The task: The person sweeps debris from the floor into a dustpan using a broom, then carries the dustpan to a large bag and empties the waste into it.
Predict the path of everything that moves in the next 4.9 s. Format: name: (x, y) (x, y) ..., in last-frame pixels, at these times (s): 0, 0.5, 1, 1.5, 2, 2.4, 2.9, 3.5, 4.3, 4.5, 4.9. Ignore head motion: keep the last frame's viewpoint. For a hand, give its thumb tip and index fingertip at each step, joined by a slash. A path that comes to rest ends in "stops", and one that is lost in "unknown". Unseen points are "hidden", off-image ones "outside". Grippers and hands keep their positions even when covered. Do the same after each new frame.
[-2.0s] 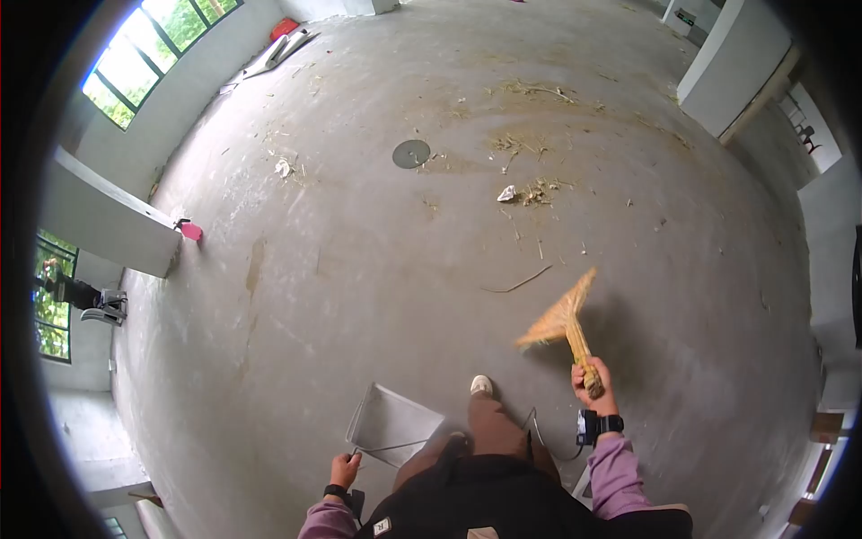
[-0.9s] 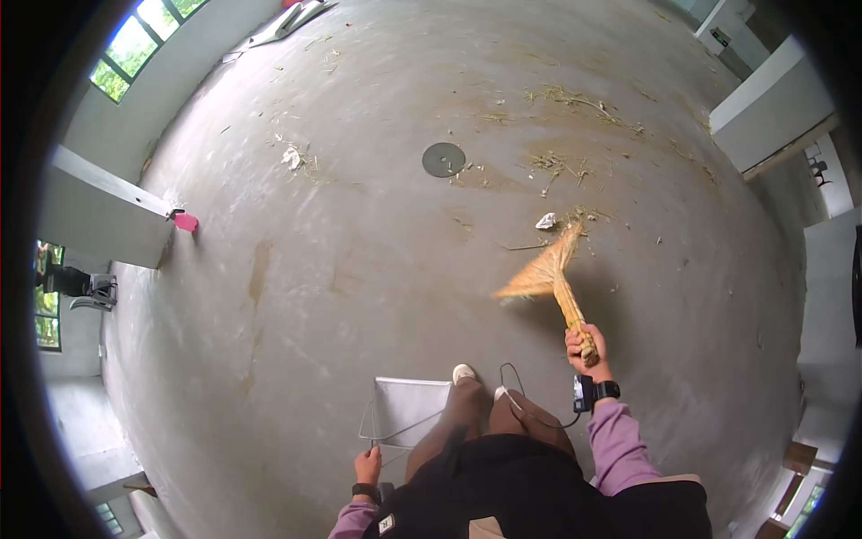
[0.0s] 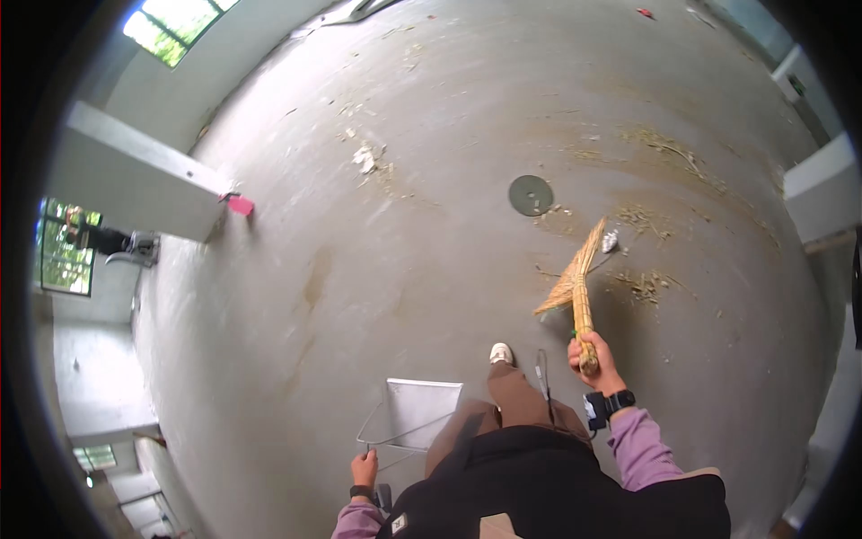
straw hand broom: (579, 279) (453, 260) (333, 306) (406, 242) (345, 270) (396, 253) (373, 221) (349, 210) (264, 207) (258, 208) (316, 171)
metal dustpan with long handle: (422, 414) (402, 403) (387, 386) (374, 380) (384, 376) (376, 370) (355, 362) (322, 349) (292, 336) (291, 312) (289, 267)
left hand: (371, 451)/(373, 461) (366, 447)/(372, 456) (359, 436)/(363, 447) (358, 427)/(362, 438) (358, 417)/(361, 428) (352, 415)/(354, 426) (335, 401)/(338, 410) (293, 402)/(295, 416) (269, 369)/(273, 378) (261, 351)/(265, 360) (253, 300)/(255, 310)
right hand: (583, 336)/(577, 339) (481, 318)/(476, 320) (361, 327)/(366, 330) (449, 271)/(443, 279) (377, 302)/(379, 305) (445, 266)/(435, 280) (390, 260)/(391, 264) (380, 229)/(380, 237) (282, 216)/(283, 222) (276, 203)/(275, 208) (344, 170)/(339, 178)

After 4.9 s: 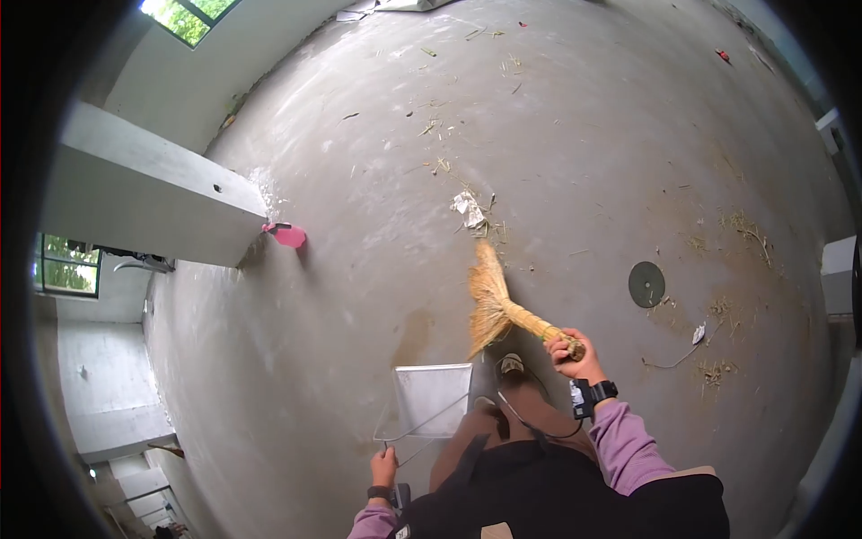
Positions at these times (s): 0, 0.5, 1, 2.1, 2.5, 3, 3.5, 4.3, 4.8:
straw hand broom: (508, 309) (595, 294) (455, 283) (413, 235) (421, 218) (526, 188) (435, 169) (456, 149) (392, 126)
metal dustpan with long handle: (432, 400) (423, 366) (412, 367) (395, 339) (401, 337) (400, 312) (380, 291) (358, 273) (346, 263)
large crumpled white wrapper: (467, 209) (467, 209) (467, 209) (467, 209) (467, 209) (543, 148) (584, 217) stops
left hand: (391, 448)/(395, 459) (380, 409)/(381, 421) (372, 393)/(373, 403) (363, 372)/(362, 383) (358, 366)/(359, 377) (339, 352)/(339, 361) (334, 323)/(335, 334) (324, 304)/(325, 315) (319, 295)/(322, 307)
right hand: (565, 329)/(556, 337) (601, 333)/(596, 338) (500, 318)/(491, 324) (446, 288)/(439, 296) (462, 222)/(455, 229) (555, 215)/(546, 222) (451, 208)/(447, 212) (495, 162)/(488, 168) (408, 153)/(404, 162)

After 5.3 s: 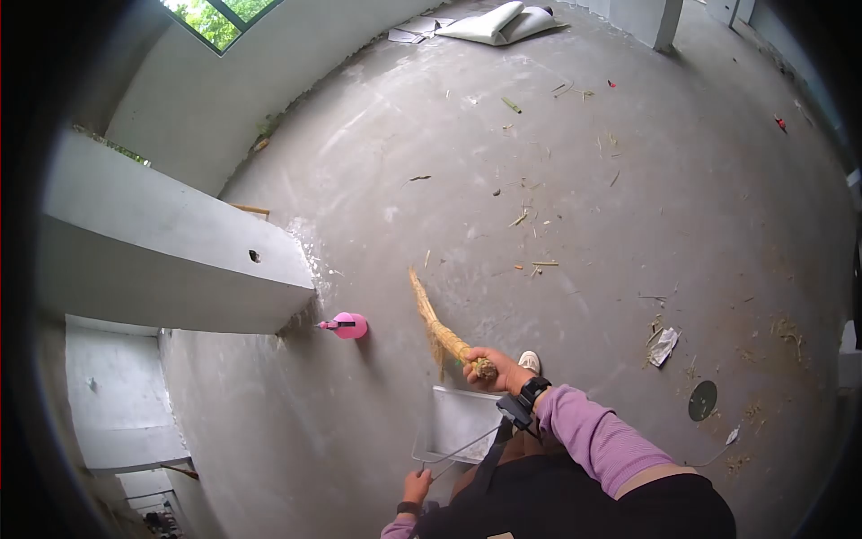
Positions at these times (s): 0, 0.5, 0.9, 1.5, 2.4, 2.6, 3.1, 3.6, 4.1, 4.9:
straw hand broom: (439, 330) (520, 284) (607, 302) (467, 294) (499, 281) (423, 268) (412, 217) (549, 180) (503, 163) (471, 164)
metal dustpan with long handle: (462, 424) (454, 394) (448, 379) (438, 392) (423, 399) (422, 390) (418, 340) (426, 281) (404, 264) (398, 284)
left hand: (428, 469)/(428, 476) (416, 447)/(416, 454) (412, 424)/(413, 431) (408, 438)/(406, 442) (399, 439)/(399, 448) (396, 433)/(394, 442) (383, 390)/(384, 402) (367, 327)/(369, 336) (373, 295)/(375, 305) (366, 308)/(368, 318)
right hand: (467, 355)/(466, 359) (577, 309)/(562, 319) (644, 337)/(631, 341) (514, 338)/(503, 345) (520, 346)/(519, 350) (458, 323)/(458, 327) (454, 215)/(449, 224) (597, 209)/(582, 215) (519, 212)/(512, 218) (482, 185)/(479, 192)

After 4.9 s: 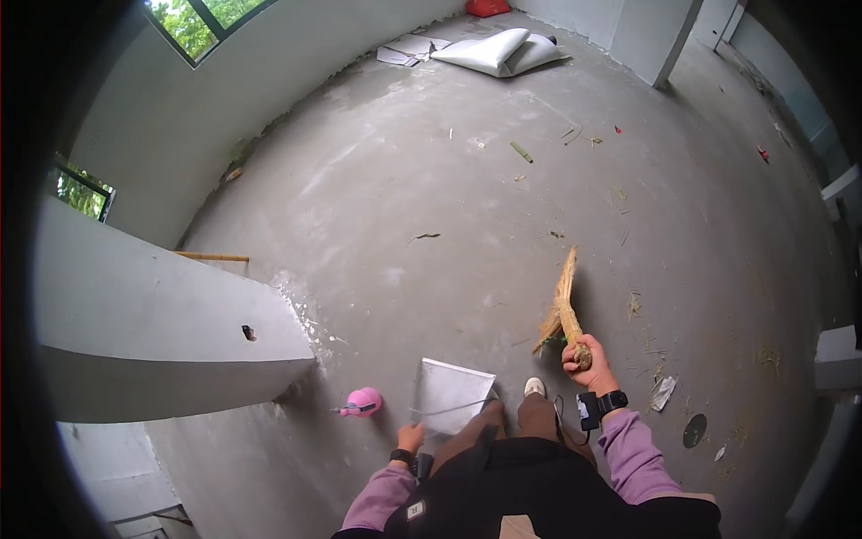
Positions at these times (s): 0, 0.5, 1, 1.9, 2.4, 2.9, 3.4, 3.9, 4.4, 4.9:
straw hand broom: (564, 309) (447, 270) (403, 230) (569, 199) (428, 178) (338, 212) (435, 184) (557, 207) (501, 176) (626, 222)
metal dustpan with long handle: (451, 395) (444, 379) (433, 338) (419, 275) (395, 285) (391, 282) (395, 283) (402, 288) (429, 270) (457, 253)
dark dry leaf strip: (427, 236) (427, 236) (427, 236) (579, 151) (613, 215) stops
left hand: (422, 423)/(423, 431) (419, 412)/(421, 420) (412, 385)/(412, 395) (388, 318)/(390, 327) (385, 312)/(382, 324) (382, 318)/(375, 330) (377, 322)/(371, 333) (388, 319)/(385, 331) (387, 286)/(382, 296) (400, 256)/(391, 264)
right hand: (579, 338)/(574, 343) (492, 315)/(491, 320) (427, 225)/(426, 234) (593, 225)/(588, 233) (468, 222)/(461, 231) (354, 238)/(359, 241) (470, 207)/(461, 216) (565, 226)/(563, 231) (521, 202)/(515, 206) (646, 259)/(633, 256)

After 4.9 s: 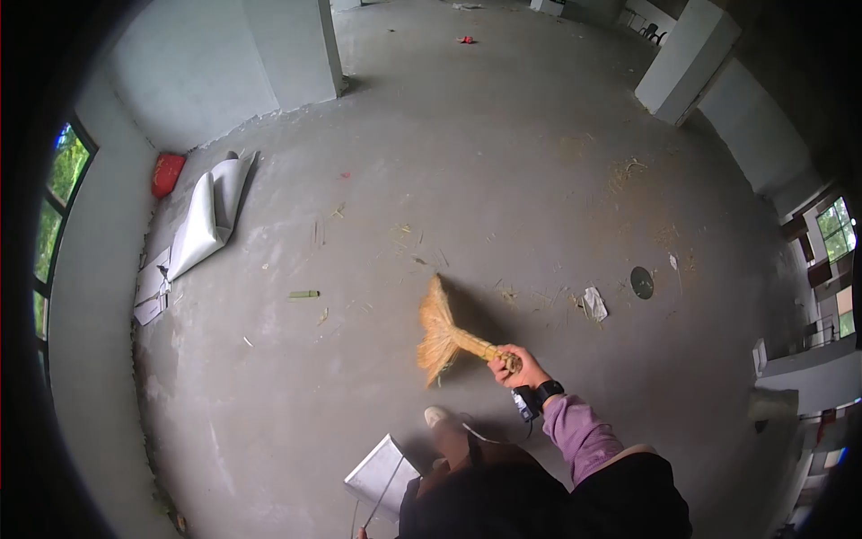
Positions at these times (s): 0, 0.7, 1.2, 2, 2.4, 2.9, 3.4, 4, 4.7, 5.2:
straw hand broom: (455, 337) (371, 323) (249, 390) (358, 301) (296, 310) (216, 350) (258, 298) (180, 326) (201, 285) (207, 258)
metal dustpan with long handle: (384, 476) (353, 480) (326, 465) (306, 445) (299, 443) (292, 447) (273, 450) (252, 418) (231, 406) (217, 402)
green bamboo piece: (304, 294) (304, 294) (304, 294) (304, 294) (304, 294) (304, 294) (257, 264) (408, 229) stops
left hand: (367, 525)/(371, 535) (339, 528)/(347, 535) (320, 515)/(329, 524) (304, 492)/(312, 502) (301, 487)/(310, 497) (291, 484)/(302, 494) (281, 483)/(292, 494) (248, 463)/(258, 475) (228, 449)/(234, 458) (215, 440)/(221, 449)
right hand: (504, 348)/(491, 355) (424, 357)/(422, 365) (277, 397)/(281, 403) (402, 304)/(397, 312) (330, 342)/(332, 348) (235, 332)/(237, 339) (271, 293)/(272, 297) (203, 331)/(206, 334) (224, 271)/(223, 281) (210, 271)/(211, 275)

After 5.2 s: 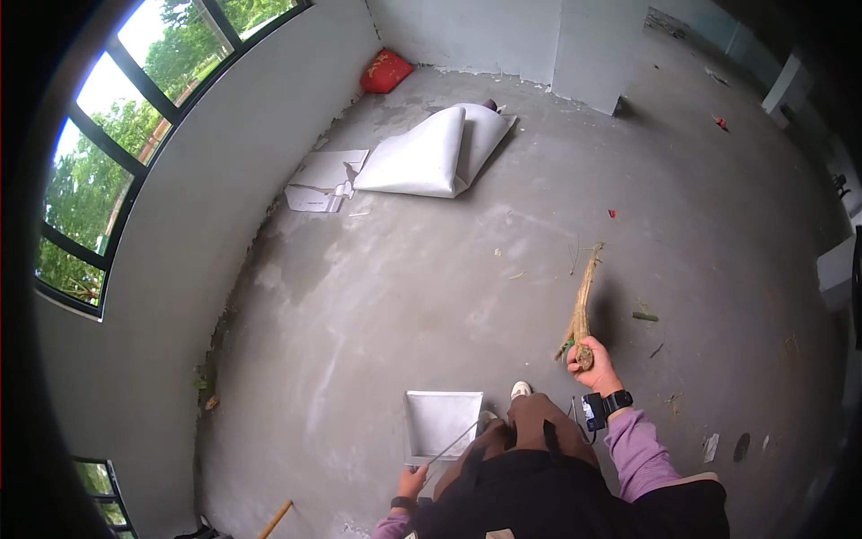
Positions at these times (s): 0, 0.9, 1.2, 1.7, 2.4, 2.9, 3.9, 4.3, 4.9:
straw hand broom: (580, 318) (542, 235) (612, 240) (589, 221) (347, 191) (288, 174) (333, 171) (281, 179) (347, 175)
metal dustpan with long handle: (443, 424) (456, 352) (459, 321) (419, 310) (352, 324) (319, 298) (307, 273) stops
left hand: (424, 465)/(424, 473) (419, 392)/(414, 403) (412, 360)/(408, 370) (382, 345)/(381, 357) (334, 353)/(330, 365) (296, 332)/(298, 343) (285, 297)/(283, 307) (290, 296)/(286, 305) (291, 294)/(288, 301)
right hand: (582, 340)/(580, 345) (591, 262)/(576, 269) (654, 269)/(640, 271) (597, 253)/(596, 258) (375, 206)/(374, 212) (305, 172)/(304, 177) (336, 191)/(334, 198) (295, 189)/(295, 193) (364, 190)/(360, 195)

